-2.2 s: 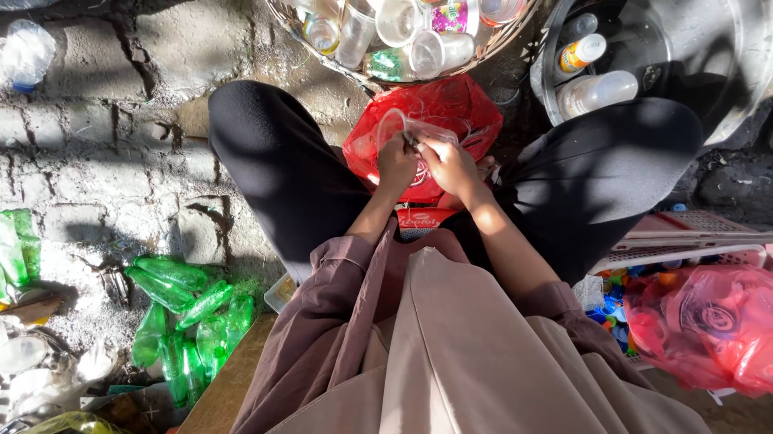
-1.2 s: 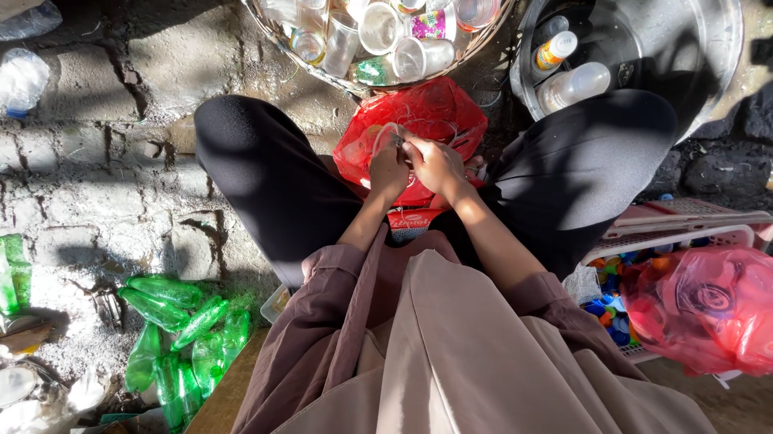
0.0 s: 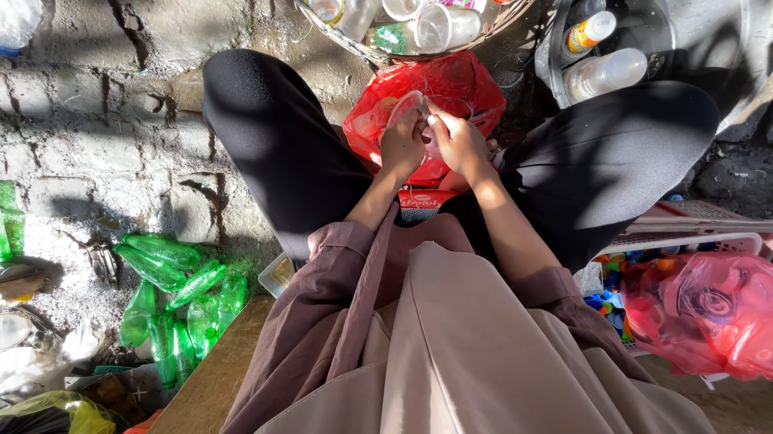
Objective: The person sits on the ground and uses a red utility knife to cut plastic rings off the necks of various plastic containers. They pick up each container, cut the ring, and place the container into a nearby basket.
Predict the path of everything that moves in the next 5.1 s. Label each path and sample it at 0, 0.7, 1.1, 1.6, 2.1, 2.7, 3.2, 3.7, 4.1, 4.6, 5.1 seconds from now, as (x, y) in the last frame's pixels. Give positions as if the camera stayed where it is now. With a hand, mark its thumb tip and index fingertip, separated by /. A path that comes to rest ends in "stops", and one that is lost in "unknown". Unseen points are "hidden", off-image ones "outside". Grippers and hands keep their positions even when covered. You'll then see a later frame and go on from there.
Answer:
red utility knife: (435, 124) (435, 122) (442, 111) (441, 128) (470, 114) (431, 128) (451, 122) (449, 123) (445, 127) (456, 104) (451, 123)
left hand: (420, 125)/(424, 123) (421, 122)/(426, 122) (427, 130)/(431, 122) (424, 134)/(429, 121) (427, 135)/(428, 130) (425, 129)/(425, 133) (434, 149)/(432, 135) (430, 126)/(427, 123) (422, 126)/(425, 115) (423, 145)/(444, 129) (421, 128)/(424, 113)
right hand: (432, 121)/(425, 113) (435, 118)/(424, 117) (442, 106)/(432, 102) (432, 129)/(436, 128) (457, 109)/(459, 112) (427, 124)/(435, 123) (432, 121)/(443, 124) (440, 118)/(447, 117) (438, 123)/(444, 119) (451, 90)/(454, 111) (445, 127)/(442, 124)

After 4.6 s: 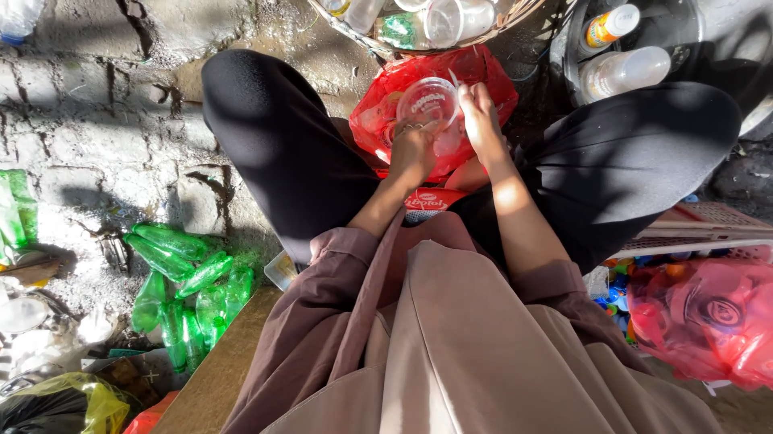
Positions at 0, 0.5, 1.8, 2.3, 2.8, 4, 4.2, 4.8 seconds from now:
red utility knife: (465, 96) (459, 117) (481, 154) (756, 90) (716, 107) outside outside outside
clear plastic cup: (432, 113) (423, 107) (430, 86) (628, 54) (623, 84) hidden hidden (643, 71)
left hand: (429, 138)/(451, 123) (428, 121)/(431, 105) (387, 97)/(392, 85) (410, 105)/(391, 86) (407, 109)/(393, 95) (379, 109)/(365, 95) (374, 115)/(361, 101) (364, 130)/(353, 121)
right hand: (460, 83)/(462, 104) (452, 121)/(450, 117) (456, 109)/(477, 59) (640, 38)/(699, 34) (633, 92)/(664, 51) (533, 12)/(534, 10) outside outside

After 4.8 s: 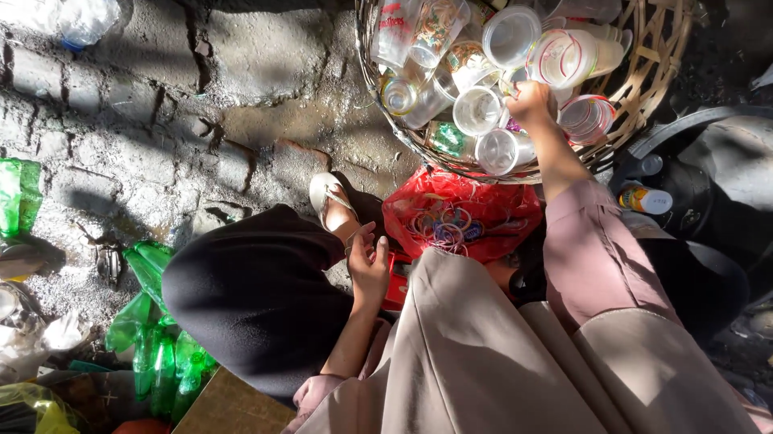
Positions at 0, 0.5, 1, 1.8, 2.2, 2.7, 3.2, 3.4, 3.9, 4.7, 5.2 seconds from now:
red utility knife: (515, 94) (510, 92) (447, 95) (516, 158) (519, 207) (544, 184) (529, 278) (519, 270) (500, 267) (488, 253) (495, 259)
clear cup with blue-yellow rim: hidden hidden hidden (446, 131) (473, 216) (468, 220) (482, 232) (472, 229) (470, 233) (467, 246) (464, 239)
translucent cup with pale yellow rim: hidden hidden hidden (469, 112) (491, 201) (505, 151) stops
left hand: (384, 239)/(375, 225) (385, 237)/(378, 223) (395, 234)/(388, 219) (425, 216)/(404, 192) (485, 238)/(462, 208) (479, 237)/(458, 210) (507, 255)/(475, 195) (493, 245)/(472, 210) (466, 241)/(478, 236) (473, 241)/(477, 238) (468, 248)/(476, 247)
right hand: (510, 92)/(513, 91) (517, 96)/(504, 81) (446, 103)/(439, 96) (477, 130)/(486, 129) (502, 202)/(507, 217) (521, 182)/(536, 172) (526, 225)/(517, 217) (530, 243)/(514, 257) (492, 254)/(488, 268) (485, 252)/(490, 256) (486, 249)/(490, 255)

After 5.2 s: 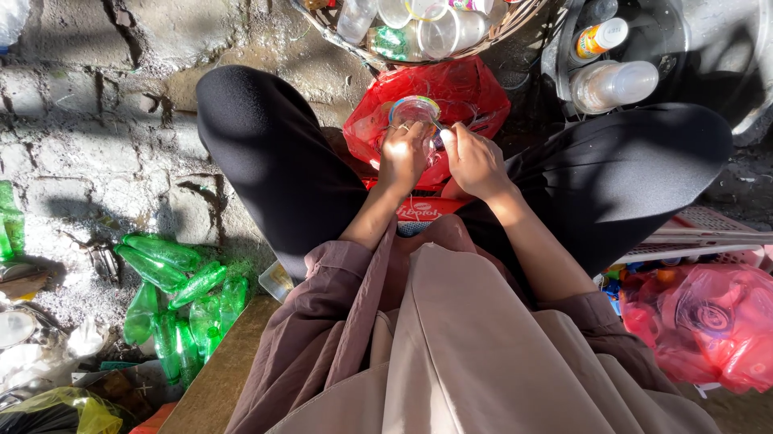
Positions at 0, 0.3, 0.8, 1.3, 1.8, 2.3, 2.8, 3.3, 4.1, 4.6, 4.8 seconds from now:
red utility knife: (457, 142) (475, 144) (482, 144) (467, 128) (467, 131) (465, 137) (456, 127) (456, 135) (456, 131) stops
clear cup with blue-yellow rim: (417, 125) (419, 126) (426, 126) (422, 119) (417, 117) (417, 123) (417, 116) (414, 124) (412, 138) (410, 108) (410, 110)
left hand: (423, 133)/(431, 131) (425, 139)/(433, 133) (442, 135)/(433, 116) (444, 136)/(427, 109) (441, 142)/(430, 115) (436, 156)/(432, 127) (446, 134)/(412, 94) (437, 145)/(421, 122) (436, 144)/(432, 129) (431, 124)/(410, 89) (429, 129)/(408, 86)
right hand: (444, 132)/(452, 141) (447, 128)/(451, 127) (459, 124)/(446, 98) (456, 128)/(443, 105) (463, 133)/(450, 114) (459, 137)/(443, 122) (449, 128)/(437, 105) (449, 139)/(437, 115) (447, 128)/(434, 113) (456, 133)/(444, 102) (458, 136)/(444, 103)

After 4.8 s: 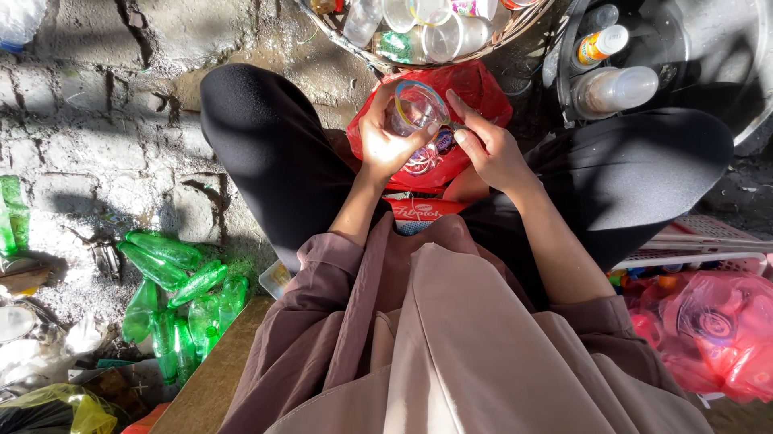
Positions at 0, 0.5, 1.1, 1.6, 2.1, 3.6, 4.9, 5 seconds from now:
red utility knife: (459, 127) (459, 128) (469, 142) (457, 127) (459, 139) (458, 121) (463, 133) (466, 135)
left hand: (432, 129)/(413, 87) (437, 138)/(420, 96) (432, 125)/(427, 113) (415, 127)/(434, 127) (420, 118)/(425, 116) (428, 120)/(431, 127) (425, 127)/(423, 107) (426, 127)/(429, 124)
right hand: (461, 137)/(448, 104) (453, 131)/(449, 121) (442, 122)/(442, 113) (447, 126)/(443, 109) (439, 129)/(435, 115) (443, 116)/(442, 108) (439, 117)/(432, 100) (439, 118)/(433, 103)

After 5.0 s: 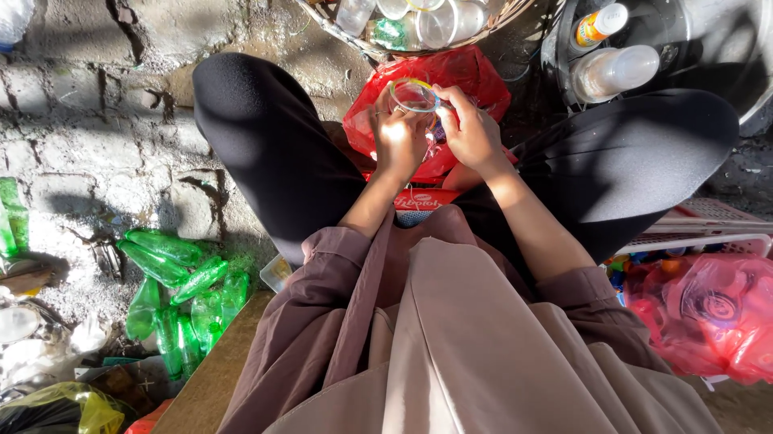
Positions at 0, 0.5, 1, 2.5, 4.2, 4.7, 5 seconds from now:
red utility knife: (469, 128) (475, 129) (470, 134) (495, 129) hidden (667, 99) (682, 89)
clear cup with blue-yellow rim: (411, 106) (415, 107) (409, 104) (415, 108) hidden (643, 77) (629, 64)
left hand: (428, 120)/(431, 117) (431, 117)/(437, 111) (421, 116)/(430, 107) (424, 125)/(433, 128) (394, 110)/(386, 100) (387, 104)/(380, 98) (391, 77)/(386, 70)

